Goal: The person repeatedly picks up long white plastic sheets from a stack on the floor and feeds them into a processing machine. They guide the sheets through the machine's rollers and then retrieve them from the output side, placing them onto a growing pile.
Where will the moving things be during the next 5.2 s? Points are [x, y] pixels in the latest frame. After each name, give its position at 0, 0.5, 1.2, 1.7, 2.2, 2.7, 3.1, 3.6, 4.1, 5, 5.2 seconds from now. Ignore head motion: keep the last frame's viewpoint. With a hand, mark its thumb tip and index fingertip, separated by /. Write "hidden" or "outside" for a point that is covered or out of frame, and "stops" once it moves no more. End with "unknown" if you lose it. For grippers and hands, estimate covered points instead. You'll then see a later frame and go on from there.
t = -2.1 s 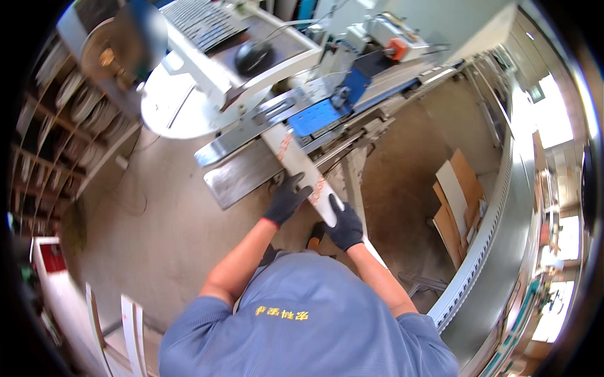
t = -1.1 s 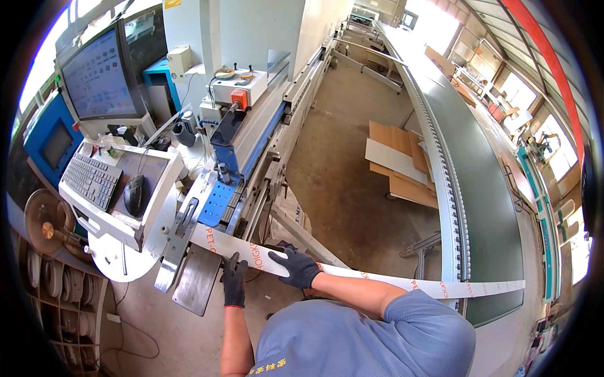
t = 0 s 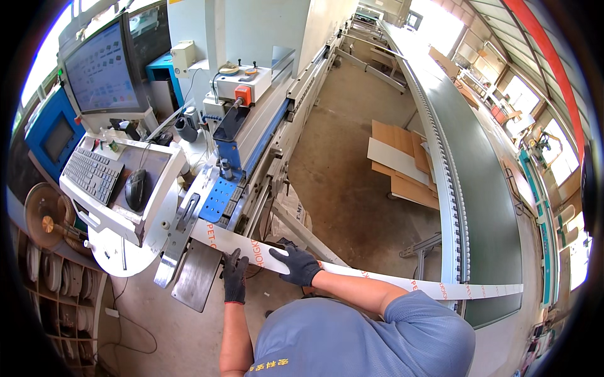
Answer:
narrow white strip with red lettering: [359, 273] [359, 273] [351, 272] [257, 255] [267, 241] [279, 214] [294, 191] [415, 188] stops
left hand: [245, 260]/[238, 251] [245, 260]/[240, 251] [245, 261]/[239, 251] [251, 261]/[245, 251] [261, 249]/[252, 238] [273, 221]/[267, 214] [284, 192]/[279, 188] [251, 265]/[252, 261] [250, 358]/[249, 358] outside outside
right hand: [283, 274]/[272, 250] [283, 274]/[273, 250] [282, 273]/[273, 250] [287, 272]/[277, 248] [292, 260]/[283, 235] [301, 237]/[291, 213] [308, 213]/[299, 189] [308, 268]/[304, 257] [357, 317]/[361, 316] [362, 319]/[364, 318] [338, 317]/[343, 313]

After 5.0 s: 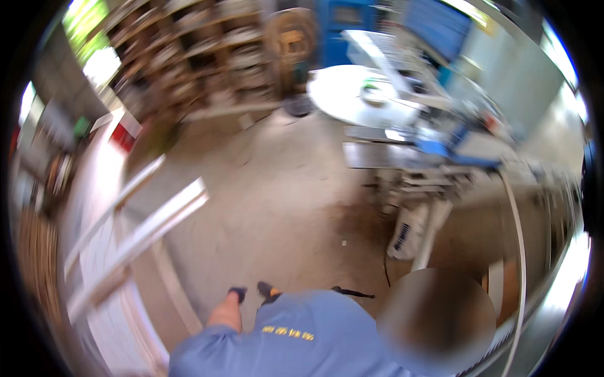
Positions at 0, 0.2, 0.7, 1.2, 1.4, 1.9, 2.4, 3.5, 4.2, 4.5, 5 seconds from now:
narrow white strip with small red marks: [137, 238] [137, 238] [137, 238] [131, 269] [139, 272] [153, 270] [205, 246] [329, 284] [394, 278] [409, 250] [409, 233]
left hand: [245, 292]/[247, 291] [246, 293]/[246, 294] [220, 318]/[223, 319] [252, 326]/[255, 328] [241, 314]/[247, 317] [139, 274]/[144, 270] [129, 252]/[133, 244] [227, 169]/[240, 173] [379, 203]/[380, 210] [400, 190]/[400, 193] [409, 175]/[402, 172]
right hand: [361, 328]/[362, 330] [361, 303]/[364, 307] [203, 233]/[192, 219] [186, 230]/[170, 216] [190, 232]/[176, 223] [283, 191]/[260, 178] [213, 223]/[225, 221] [378, 321]/[377, 323] [401, 278]/[419, 264] [406, 255]/[422, 234] [407, 231]/[422, 211]

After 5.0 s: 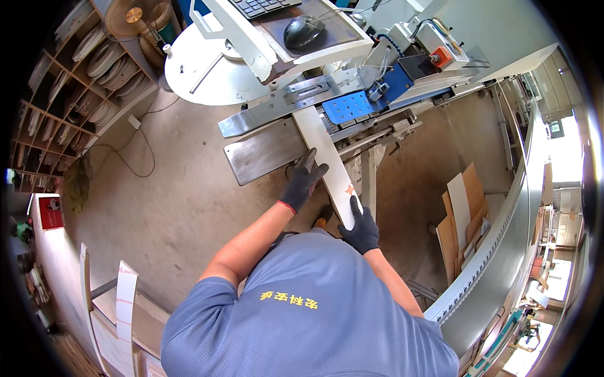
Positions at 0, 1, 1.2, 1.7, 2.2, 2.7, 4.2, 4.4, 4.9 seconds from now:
narrow white strip with small red marks: [346, 200] [356, 197] [358, 198] [400, 248] [401, 248] [402, 250] [360, 203] [356, 196] [370, 192]
left hand: [325, 165]/[316, 151] [337, 168]/[331, 154] [333, 167]/[330, 152] [324, 157]/[329, 148] [325, 158]/[329, 149] [326, 158]/[329, 149] [326, 161]/[329, 153] [332, 164]/[333, 155] [355, 157]/[355, 148]
right hand: [340, 228]/[355, 197] [353, 220]/[364, 192] [354, 218]/[363, 191] [353, 219]/[359, 191] [352, 218]/[360, 190] [353, 218]/[360, 190] [353, 218]/[363, 191] [354, 219]/[365, 192] [369, 212]/[380, 184]

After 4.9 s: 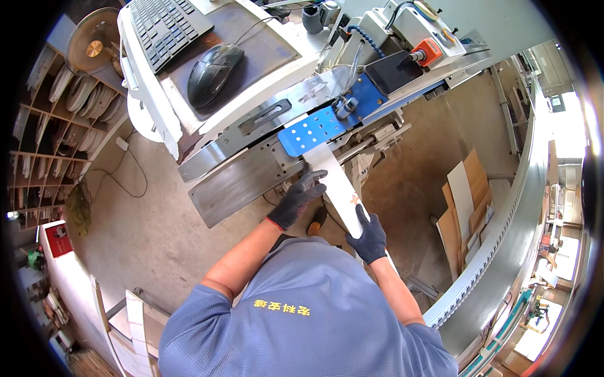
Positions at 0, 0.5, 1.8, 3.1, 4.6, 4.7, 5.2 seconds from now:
narrow white strip with small red marks: [352, 211] [383, 190] [526, 143] stops
wider white board with red lettering: [138, 335] [138, 335] [138, 335] [138, 335] [146, 369] [149, 361] [153, 368]
left hand: [324, 188]/[327, 173] [365, 165]/[364, 156] [226, 230]/[228, 230] [234, 296]/[234, 288] [201, 339]/[203, 339] [183, 346]/[186, 342] [157, 361]/[156, 356]
right hand: [349, 236]/[360, 206] [380, 213]/[389, 185] [328, 274]/[329, 272] [316, 269]/[317, 267] [144, 316]/[148, 306] [149, 305]/[151, 296] [154, 289]/[161, 282]

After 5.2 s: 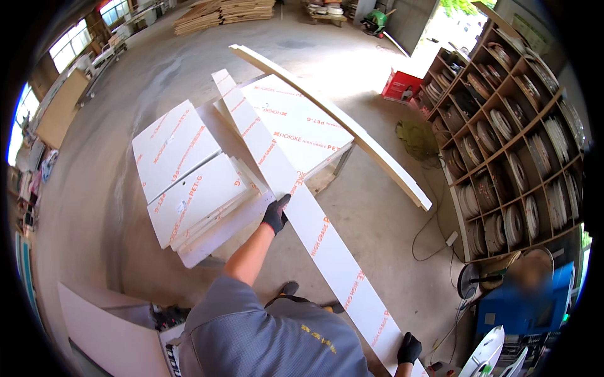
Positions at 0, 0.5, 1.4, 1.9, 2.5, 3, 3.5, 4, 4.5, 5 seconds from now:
wider white board with red lettering: [304, 209] [381, 199] outside outside outside outside outside outside outside outside
left hand: [290, 197]/[293, 195] [382, 279]/[386, 276] [436, 291]/[431, 298] outside outside outside outside stops
right hand: [409, 335]/[407, 341] [427, 349]/[420, 354] outside outside outside outside outside outside outside outside

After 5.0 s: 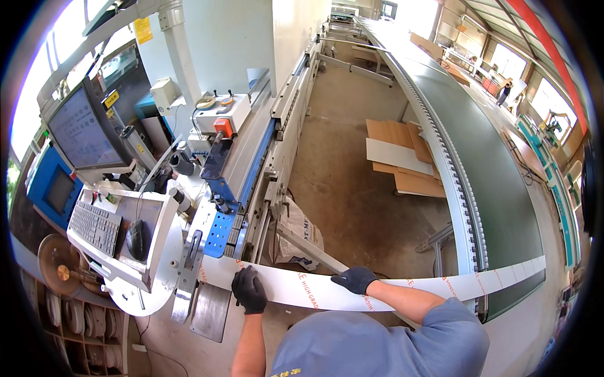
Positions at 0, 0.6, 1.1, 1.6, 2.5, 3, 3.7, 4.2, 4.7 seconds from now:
wider white board with red lettering: [354, 300] [355, 300] [355, 300] [355, 300] [355, 300] [357, 300] [317, 282] [325, 250] [335, 219]
right hand: [333, 279]/[344, 283] [333, 279]/[345, 283] [333, 280]/[345, 284] [333, 280]/[345, 284] [334, 280]/[345, 283] [336, 278]/[347, 282] [344, 272]/[355, 275] [350, 241]/[358, 246] [349, 209]/[357, 215]

